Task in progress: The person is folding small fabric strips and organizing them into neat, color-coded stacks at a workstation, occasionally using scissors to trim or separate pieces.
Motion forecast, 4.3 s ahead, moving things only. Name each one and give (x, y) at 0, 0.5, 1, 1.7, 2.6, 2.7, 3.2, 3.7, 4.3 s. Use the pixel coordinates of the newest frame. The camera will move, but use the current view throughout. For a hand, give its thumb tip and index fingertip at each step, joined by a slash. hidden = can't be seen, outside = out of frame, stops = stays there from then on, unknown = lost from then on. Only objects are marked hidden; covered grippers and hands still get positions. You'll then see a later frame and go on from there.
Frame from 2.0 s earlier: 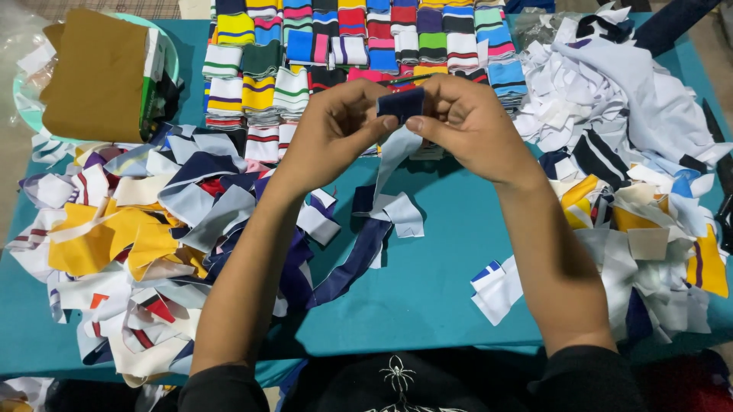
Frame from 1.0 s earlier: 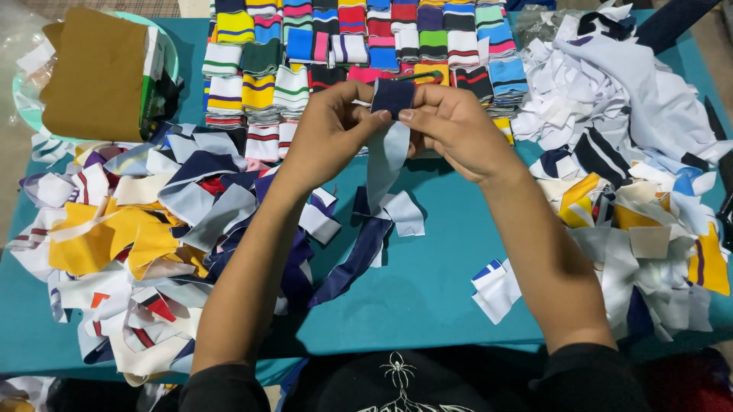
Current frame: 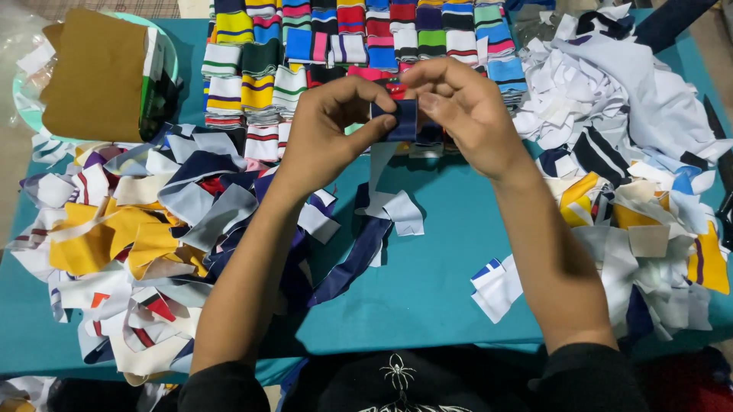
navy and light blue fabric strip: (399, 124) (401, 126) (403, 111) (410, 135) (393, 117) (394, 110) (399, 112) (404, 107) (399, 118)
left hand: (395, 119)/(393, 109) (397, 111)/(402, 108) (398, 109)/(394, 112) (384, 119)/(404, 121) (393, 105)/(398, 96) (395, 107)/(406, 95) (397, 114)/(388, 122) (397, 124)/(399, 102) (389, 116)/(388, 95)
right hand: (422, 94)/(403, 79) (407, 109)/(403, 105) (407, 107)/(403, 96) (419, 109)/(412, 106) (410, 102)/(396, 73) (395, 110)/(385, 66) (414, 93)/(413, 90) (405, 110)/(398, 85) (431, 89)/(404, 61)

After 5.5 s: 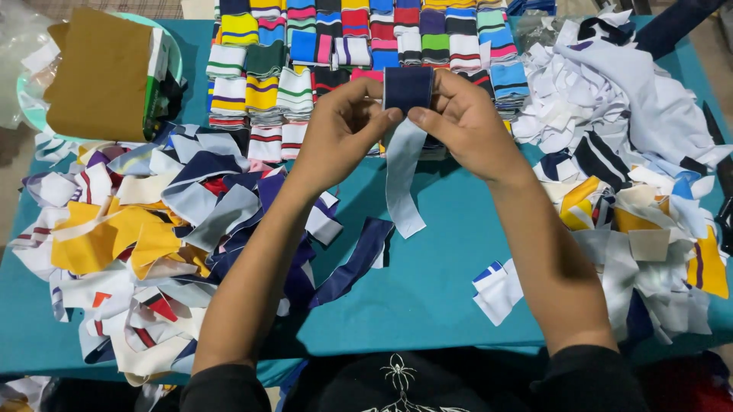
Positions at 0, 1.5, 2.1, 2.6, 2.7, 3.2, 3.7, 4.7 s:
navy and light blue fabric strip: (407, 103) (402, 107) (408, 133) (404, 127) (401, 123) (397, 105) (413, 112) (399, 142)
left hand: (399, 113)/(399, 109) (395, 103)/(391, 108) (380, 118)/(401, 118) (405, 122)/(400, 113) (404, 119)/(397, 107) (395, 103)/(390, 100) (399, 119)/(400, 112) (388, 136)/(391, 133)
right hand: (408, 111)/(400, 80) (407, 115)/(397, 91) (424, 110)/(416, 109) (420, 106)/(402, 88) (408, 120)/(400, 108) (397, 123)/(386, 101) (408, 118)/(403, 102) (398, 140)/(387, 138)

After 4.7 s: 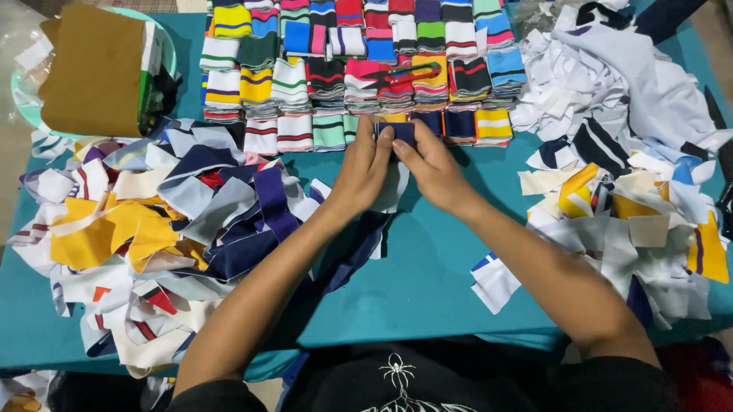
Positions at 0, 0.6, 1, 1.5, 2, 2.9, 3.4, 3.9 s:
navy and light blue fabric strip: (396, 136) (393, 165) (394, 165) (397, 156) (397, 178) (397, 173) (396, 157) (400, 162)
left hand: (385, 130)/(388, 127) (388, 157)/(393, 150) (381, 161)/(388, 154) (390, 168)/(392, 160) (373, 159)/(393, 160) (389, 163)/(390, 160) (389, 162)/(389, 155) (391, 166)/(398, 152)
right hand: (394, 133)/(383, 132) (397, 169)/(384, 163) (396, 164)/(384, 158) (400, 162)/(393, 146) (412, 166)/(400, 162) (396, 171)/(396, 158) (396, 168)/(393, 159) (403, 163)/(400, 155)

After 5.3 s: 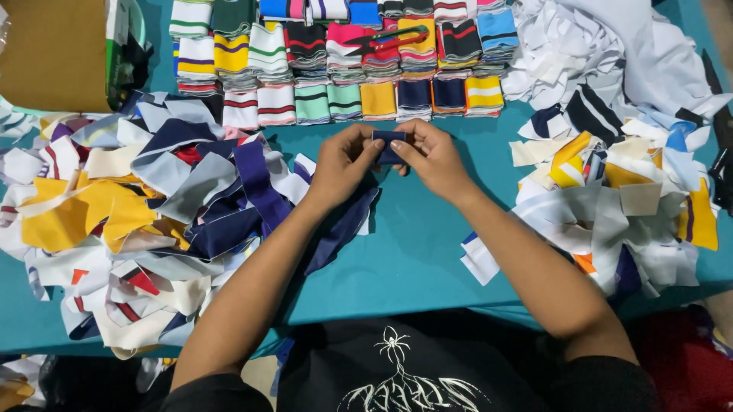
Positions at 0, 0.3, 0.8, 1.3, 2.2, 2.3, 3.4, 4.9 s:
navy and light blue fabric strip: (388, 145) (396, 150) (387, 152) (390, 149) (411, 121) (409, 105) (375, 98) (377, 93)
left hand: (381, 143)/(387, 138) (391, 153)/(390, 147) (381, 146)/(378, 132) (385, 159)/(378, 149) (384, 146)/(374, 138) (379, 145)/(375, 144) (377, 146)/(376, 154) (405, 172)/(400, 132)
right hand: (393, 142)/(389, 140) (399, 139)/(396, 135) (397, 149)/(393, 143) (404, 154)/(397, 140) (423, 123)/(416, 105) (415, 104)/(414, 89) (371, 111)/(374, 87) (453, 136)/(450, 142)

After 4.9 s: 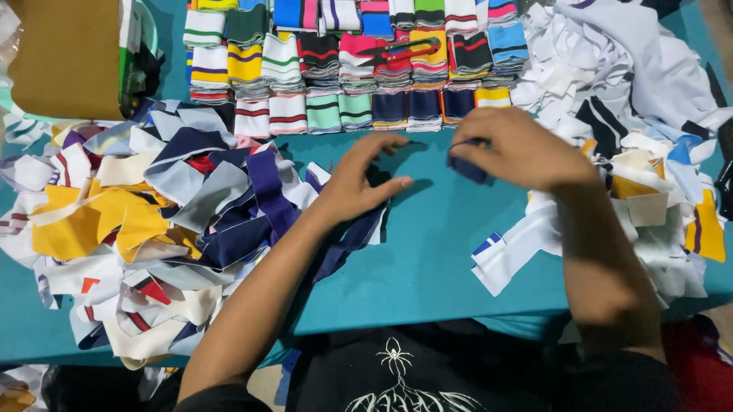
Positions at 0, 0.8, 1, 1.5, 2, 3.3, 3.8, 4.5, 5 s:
navy and light blue fabric strip: (470, 167) (398, 162) (375, 225) (394, 187) (383, 198) (619, 121) (548, 154) (432, 208) (520, 162)
white fabric strip with black edge: hidden (489, 178) (471, 168) (423, 175) (399, 176) (429, 148) (337, 93) (338, 148) (265, 194)
left hand: (412, 183)/(407, 144) (329, 174)/(340, 181) (331, 167)/(333, 192) (387, 182)/(387, 147) (387, 168)/(390, 142) (272, 218)/(293, 212) (34, 119)/(57, 131) (330, 170)/(330, 138) (143, 163)/(163, 158)
right hand: (461, 149)/(457, 155) (503, 93)/(498, 123) (458, 143)/(459, 147) (412, 185)/(405, 170) (388, 187)/(390, 182) (698, 54)/(687, 70) unknown

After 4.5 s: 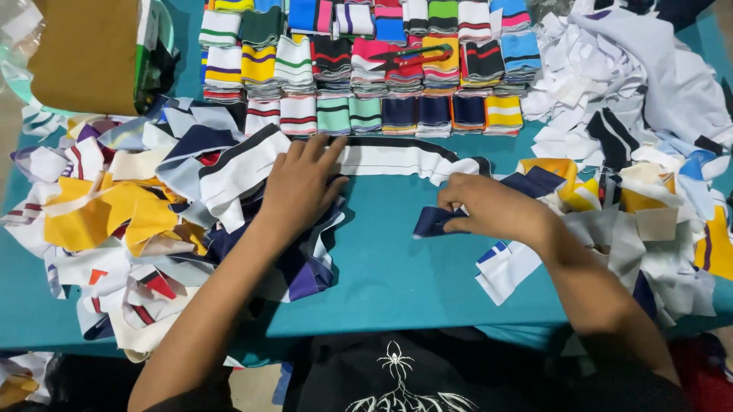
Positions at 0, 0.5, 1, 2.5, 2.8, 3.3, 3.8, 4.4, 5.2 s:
navy and light blue fabric strip: (441, 220) (534, 177) (476, 164) (440, 97) (428, 150) (447, 96) (435, 193) (441, 154) (433, 143)
white fabric strip with black edge: (349, 157) (274, 200) (186, 212) stops
left hand: (339, 178)/(341, 145) (154, 165)/(174, 160) (350, 174)/(355, 122) (443, 120)/(462, 60) (430, 116)/(386, 129) (441, 162)/(450, 151) (471, 151)/(405, 181) (461, 122)/(432, 143) (449, 109)/(433, 126)
right hand: (450, 229)/(447, 216) (555, 166)/(548, 178) (508, 134)/(461, 112) (474, 111)/(442, 121) (426, 136)/(422, 139) (471, 98)/(443, 108) (453, 178)/(455, 144) (469, 125)/(460, 112) (457, 112)/(450, 108)

